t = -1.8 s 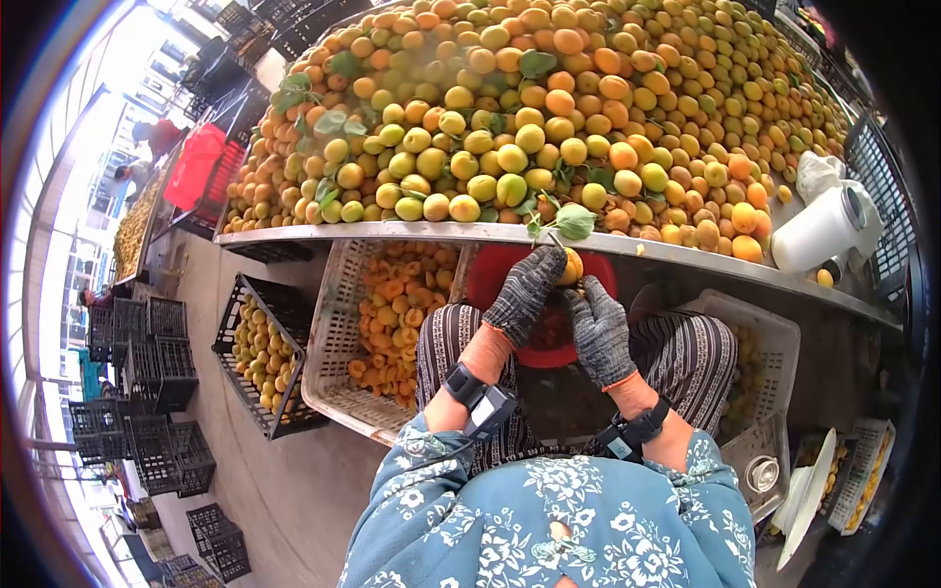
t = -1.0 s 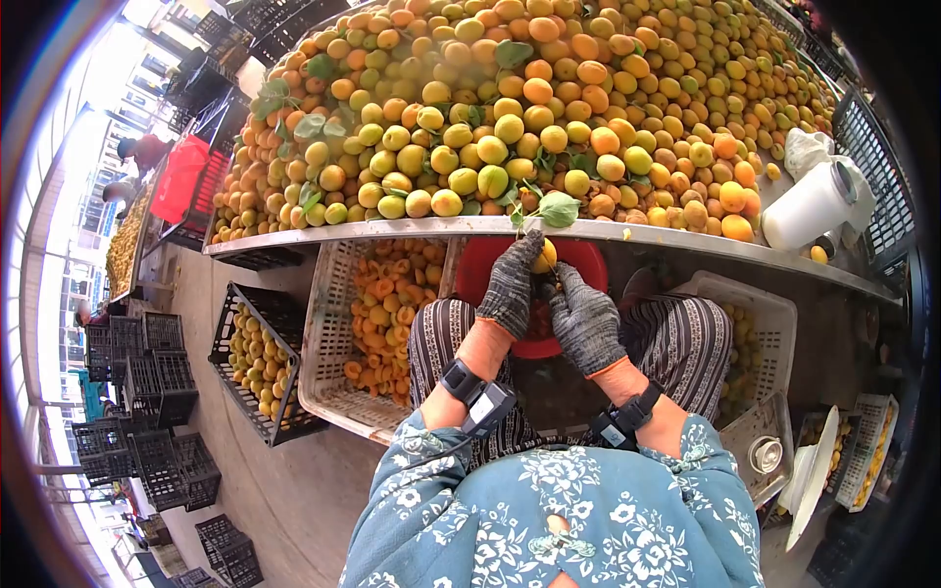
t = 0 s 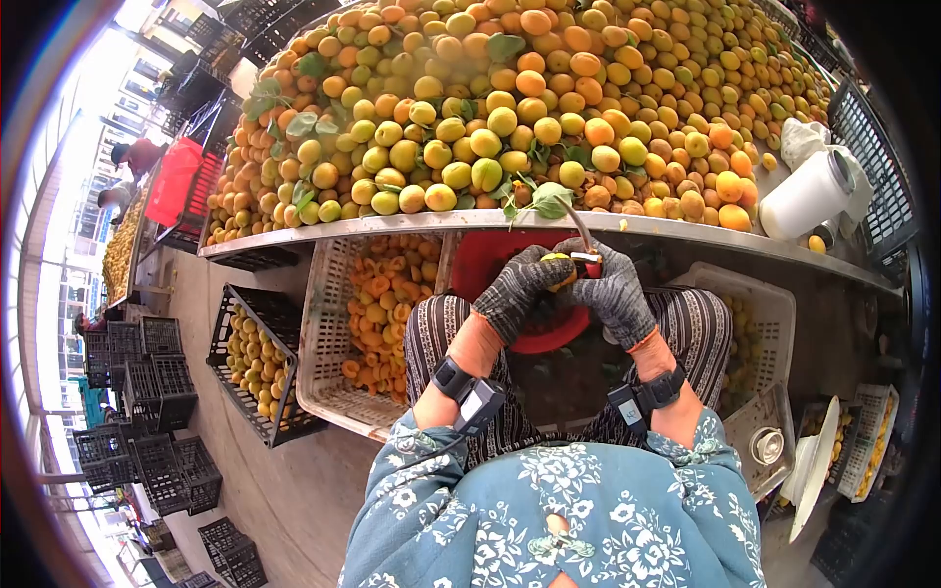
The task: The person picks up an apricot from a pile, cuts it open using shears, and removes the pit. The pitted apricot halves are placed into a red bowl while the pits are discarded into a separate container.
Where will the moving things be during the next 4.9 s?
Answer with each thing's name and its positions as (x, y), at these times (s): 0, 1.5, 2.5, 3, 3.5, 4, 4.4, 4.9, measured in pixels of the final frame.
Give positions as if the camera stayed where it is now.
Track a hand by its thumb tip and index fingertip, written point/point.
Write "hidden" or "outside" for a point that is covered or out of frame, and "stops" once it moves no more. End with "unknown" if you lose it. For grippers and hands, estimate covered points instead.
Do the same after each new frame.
curved knife with red handle: (591, 254) (632, 245) (612, 278) (686, 234) (667, 230) (645, 232) (663, 237) (563, 298)
yellow-orange apricot: (557, 270) (561, 278) (528, 261) (592, 307) (591, 322) (594, 331) (588, 319) (541, 304)
left hand: (564, 266)/(564, 269) (571, 284)/(571, 246) (540, 279)/(534, 234) (593, 334)/(609, 288) (601, 344)/(610, 312) (604, 350)/(609, 324) (594, 340)/(604, 309) (558, 331)/(568, 295)
right hand: (559, 292)/(559, 254) (600, 257)/(599, 242) (584, 304)/(587, 299) (656, 228)/(649, 222) (648, 225)/(637, 230) (620, 232)/(610, 248) (649, 216)/(636, 230) (560, 315)/(552, 291)

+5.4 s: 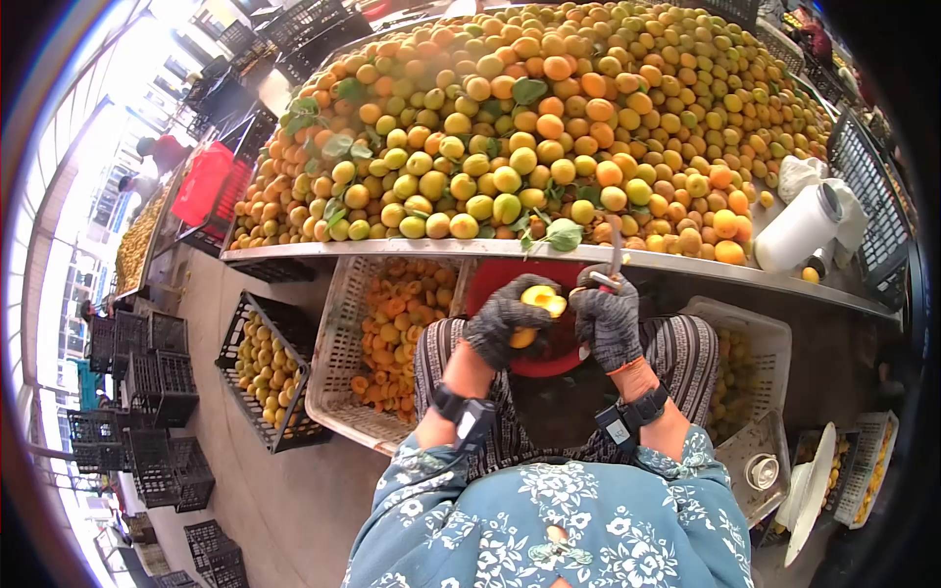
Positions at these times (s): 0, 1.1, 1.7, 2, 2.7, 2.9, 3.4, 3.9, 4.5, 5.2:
curved knife with red handle: (609, 278) (643, 158) (595, 266) (573, 295) (567, 303) (567, 303) (563, 298) (556, 298) (566, 295) (566, 295)
orange apricot: (609, 173) (606, 172) (530, 271) (528, 272) (531, 281) (531, 279) (537, 282) (541, 279) (554, 276) (555, 274)
left hand: (548, 316)/(552, 285) (549, 295)/(540, 262) (532, 286)/(533, 252) (515, 281)/(535, 255) (525, 286)/(534, 263) (528, 285)/(544, 270) (519, 274)/(549, 268) (532, 276)/(561, 271) (550, 267)/(556, 258) (548, 263)/(557, 259)
right hand: (579, 293)/(583, 279) (621, 169)/(621, 163) (591, 273)/(585, 278) (568, 303)/(565, 303) (564, 308)/(561, 313) (561, 310)/(560, 311) (556, 308)/(557, 299) (551, 309)/(550, 301) (563, 302)/(566, 288) (561, 302)/(570, 290)

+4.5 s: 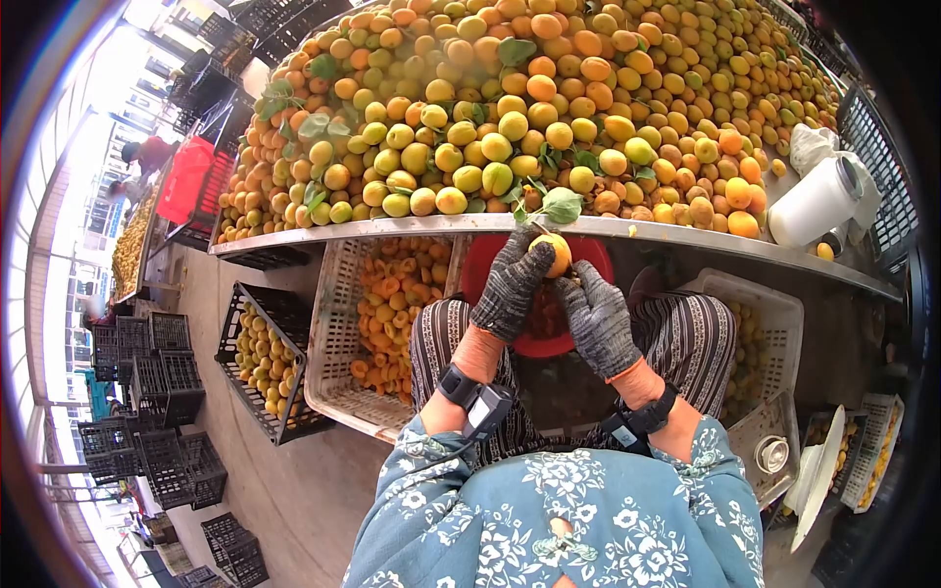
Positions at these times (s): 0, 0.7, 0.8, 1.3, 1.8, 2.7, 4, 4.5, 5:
curved knife with red handle: (566, 275) (567, 274) (566, 272) (556, 278) (614, 251) (634, 246) (603, 279) (637, 246) (585, 277)
orange apricot: (551, 254) (553, 251) (554, 252) (548, 265) (545, 263) (578, 275) (563, 292) (558, 285) (542, 268)
left hand: (546, 245)/(554, 233) (545, 240)/(555, 235) (540, 241)/(551, 237) (536, 243)/(545, 248) (533, 238)/(548, 251) (553, 257)/(575, 270) (570, 279)/(577, 284) (544, 250)/(573, 270) (528, 242)/(548, 249)
right hand: (563, 283)/(566, 266) (561, 282)/(571, 268) (561, 282)/(572, 270) (551, 291)/(561, 286) (584, 277)/(591, 250) (606, 279)/(594, 244) (579, 294)/(577, 262) (608, 257)/(600, 253) (566, 282)/(570, 265)

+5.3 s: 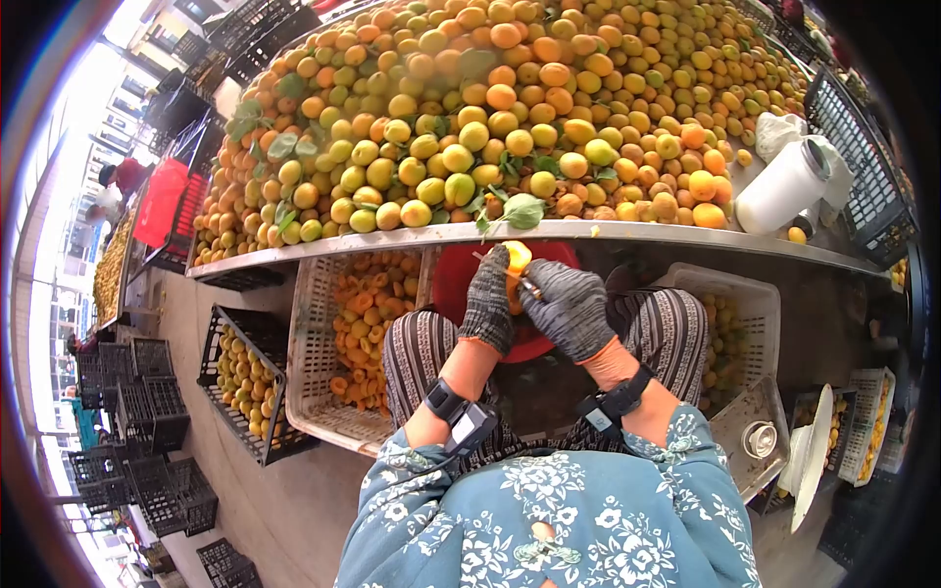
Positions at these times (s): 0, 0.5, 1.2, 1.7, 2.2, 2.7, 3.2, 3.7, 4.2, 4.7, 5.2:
curved knife with red handle: (525, 285) (613, 243) (631, 138) (582, 103) (542, 216) (522, 270) (516, 272) (525, 277) (515, 282) (523, 277) (531, 272)
orange apricot: (516, 269) (448, 269) hidden hidden hidden hidden hidden hidden hidden hidden hidden
yellow apricot: (579, 131) (579, 131) (579, 131) (565, 121) (475, 250) (475, 250) (483, 256) (501, 255) (504, 263) (510, 259) (518, 253)
left hand: (494, 255)/(504, 250) (418, 239)/(449, 248) (391, 262)/(385, 254) (492, 253)/(497, 248) (468, 257)/(474, 225) (469, 257)/(479, 221) (481, 260)/(495, 227) (482, 247)/(500, 236) (487, 238)/(517, 245) (499, 239)/(502, 233) (511, 242)/(522, 238)
right hand: (524, 288)/(535, 283) (586, 253)/(591, 257) (617, 151)/(631, 144) (569, 128)/(570, 113) (519, 240)/(530, 214) (519, 281)/(525, 281) (512, 281)/(519, 272) (516, 289)/(521, 273) (515, 293)/(523, 282) (519, 284)/(529, 272) (528, 283)/(536, 266)

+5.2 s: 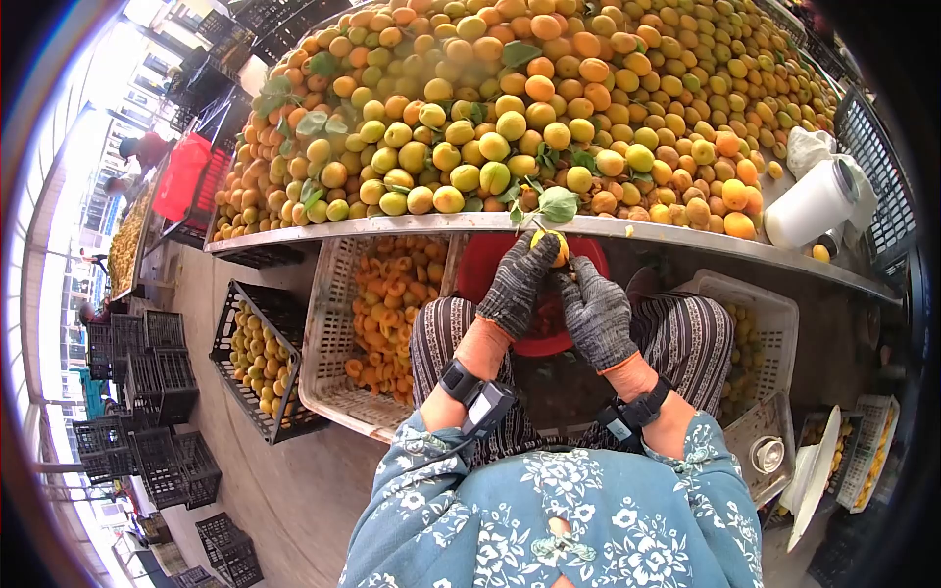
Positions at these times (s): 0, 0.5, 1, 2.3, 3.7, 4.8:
curved knife with red handle: (565, 268) (567, 269) (559, 273) (559, 278) (557, 279) (592, 255)
yellow apricot: (553, 247) (555, 253) (548, 255) (547, 262) (554, 263) (571, 278)
left hand: (548, 235)/(557, 232) (553, 240)/(564, 246) (532, 225)/(552, 244) (557, 240)/(556, 256) (542, 230)/(556, 246) (571, 261)/(585, 260)
right hand: (561, 279)/(569, 262) (563, 279)/(575, 272) (556, 285)/(564, 270) (558, 289)/(567, 282) (557, 288)/(567, 282) (568, 295)/(576, 245)

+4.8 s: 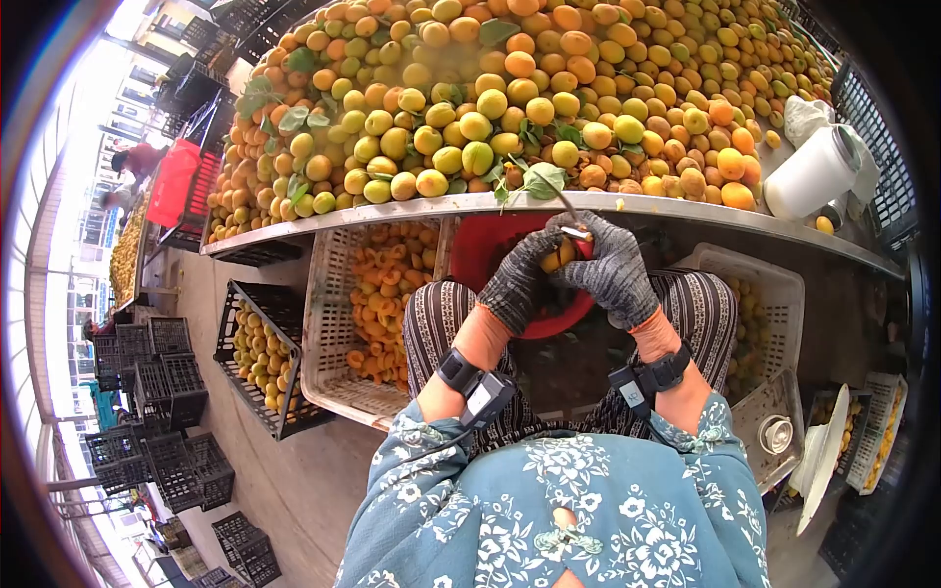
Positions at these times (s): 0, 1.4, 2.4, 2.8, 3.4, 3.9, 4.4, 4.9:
curved knife with red handle: (578, 231) (689, 167) (641, 183) (662, 187) (555, 248) (612, 190) (600, 123) (596, 191)
yellow apricot: (557, 256) (579, 274) (581, 287) (577, 279) (534, 281) (361, 264) hidden hidden
pale yellow-green apricot: (595, 135) (595, 135) (595, 135) (595, 135) (595, 135) (595, 135) (592, 133) (548, 205)
left hand: (557, 238)/(573, 236) (566, 249)/(597, 242) (599, 316)/(605, 269) (588, 314)/(594, 273) (539, 248)/(557, 242) (336, 244)/(355, 238) (393, 221)/(399, 213) (541, 204)/(554, 190)
right hand: (556, 273)/(561, 221) (659, 161)/(642, 154) (619, 177)/(605, 191) (632, 189)/(619, 194) (550, 265)/(555, 236) (586, 198)/(593, 193) (594, 134)/(598, 112) (552, 229)/(557, 183)

